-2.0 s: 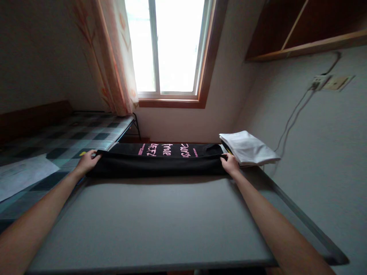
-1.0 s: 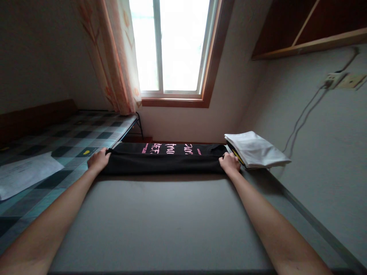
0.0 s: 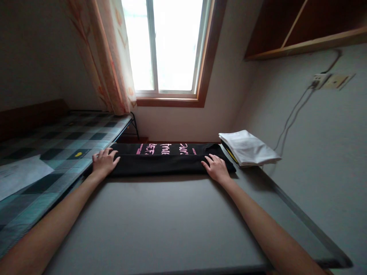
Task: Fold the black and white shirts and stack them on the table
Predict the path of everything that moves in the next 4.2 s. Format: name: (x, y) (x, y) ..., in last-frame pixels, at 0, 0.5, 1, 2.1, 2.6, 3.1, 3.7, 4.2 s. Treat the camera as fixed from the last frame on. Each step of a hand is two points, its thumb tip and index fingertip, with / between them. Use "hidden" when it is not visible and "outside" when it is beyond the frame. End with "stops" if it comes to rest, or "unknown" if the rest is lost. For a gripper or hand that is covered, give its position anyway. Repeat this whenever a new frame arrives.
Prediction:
left hand: (119, 157)/(117, 153) (129, 160)/(127, 154) (128, 162)/(125, 155) (108, 160)/(102, 155) (97, 160)/(95, 161) (97, 161)/(95, 162) (110, 157)/(108, 153) (134, 163)/(132, 155)
right hand: (204, 162)/(206, 157) (204, 160)/(207, 154) (206, 160)/(209, 153) (206, 161)/(208, 156) (189, 167)/(190, 158) (190, 167)/(190, 158) (190, 167)/(191, 158) (181, 169)/(182, 159)

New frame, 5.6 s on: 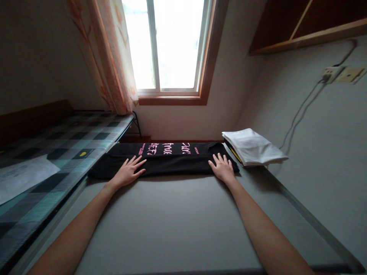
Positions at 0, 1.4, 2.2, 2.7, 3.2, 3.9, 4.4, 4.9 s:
black T-shirt with pink lettering: (165, 156) (164, 156) (165, 156) (165, 157) (165, 157) (165, 160) (163, 171) (163, 169)
left hand: (144, 170)/(146, 160) (144, 170)/(146, 160) (137, 178)/(141, 170) (99, 174)/(110, 171) (93, 174)/(105, 168) (82, 183)/(96, 178) (69, 210)/(81, 198) (116, 176)/(117, 172)

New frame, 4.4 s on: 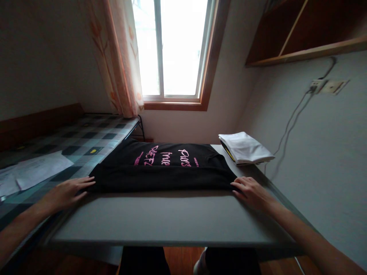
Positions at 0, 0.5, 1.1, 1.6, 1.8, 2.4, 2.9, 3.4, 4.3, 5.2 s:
left hand: (86, 193)/(95, 185) (125, 167)/(125, 165) (125, 167)/(122, 168) (144, 162)/(144, 157) (146, 163)/(148, 158) (143, 162)/(143, 157) (146, 166)/(146, 159) (146, 165)/(146, 160) (119, 159)/(110, 158) (119, 160)/(110, 157)
right hand: (234, 189)/(229, 185) (224, 169)/(222, 170) (223, 168)/(221, 169) (203, 165)/(202, 163) (203, 163)/(202, 161) (206, 162)/(202, 164) (206, 167)/(203, 165) (206, 168)/(203, 164) (224, 167)/(223, 164) (224, 169)/(224, 170)

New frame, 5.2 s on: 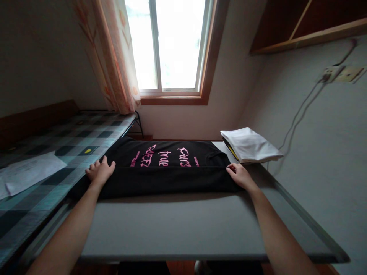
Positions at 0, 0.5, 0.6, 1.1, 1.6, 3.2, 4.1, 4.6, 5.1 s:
black T-shirt with pink lettering: (162, 165) (162, 165) (162, 165) (163, 166) (163, 165) (161, 178) (161, 179) stops
left hand: (114, 161)/(104, 158) (114, 161)/(105, 158) (114, 161)/(105, 158) (114, 161)/(106, 158) (104, 164)/(95, 163) unknown
right hand: (227, 168)/(227, 169) (227, 168)/(227, 169) (227, 169)/(227, 169) (227, 168)/(236, 170) (226, 168)/(234, 174) (240, 191)/(245, 191) (203, 162)/(204, 158) (199, 151)/(202, 152) (200, 151)/(202, 153)

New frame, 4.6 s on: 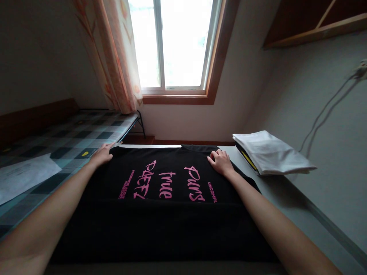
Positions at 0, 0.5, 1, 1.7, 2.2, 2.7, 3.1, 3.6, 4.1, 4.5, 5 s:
left hand: (112, 155)/(115, 143) (113, 147)/(109, 144) (141, 152)/(139, 150) (149, 158)/(145, 152) stops
right hand: (208, 157)/(211, 158) (210, 158)/(211, 159) (210, 158)/(211, 159) (208, 153)/(211, 153) (207, 142)/(209, 145) (209, 142)/(207, 140) (209, 136)/(208, 134) (206, 179)/(206, 180) (201, 158)/(207, 160) (201, 156)/(200, 152) (212, 172)/(209, 167)

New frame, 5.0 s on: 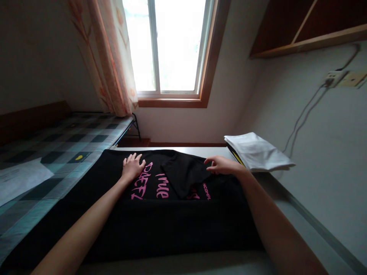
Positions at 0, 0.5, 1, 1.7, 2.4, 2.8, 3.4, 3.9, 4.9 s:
left hand: (145, 161)/(141, 155) (150, 159)/(151, 155) (182, 156)/(177, 153) (178, 152)/(179, 150) (180, 153)/(180, 151) (177, 155)/(176, 152) (179, 155)/(178, 154) (181, 156)/(181, 155) (187, 159)/(185, 151)
right hand: (206, 171)/(203, 167) (208, 163)/(212, 164) (209, 163)/(212, 166) (211, 159)/(209, 154) (216, 157)/(210, 154) (207, 161)/(210, 159) (202, 188)/(196, 181) (202, 174)/(202, 170) (196, 163)/(198, 154)

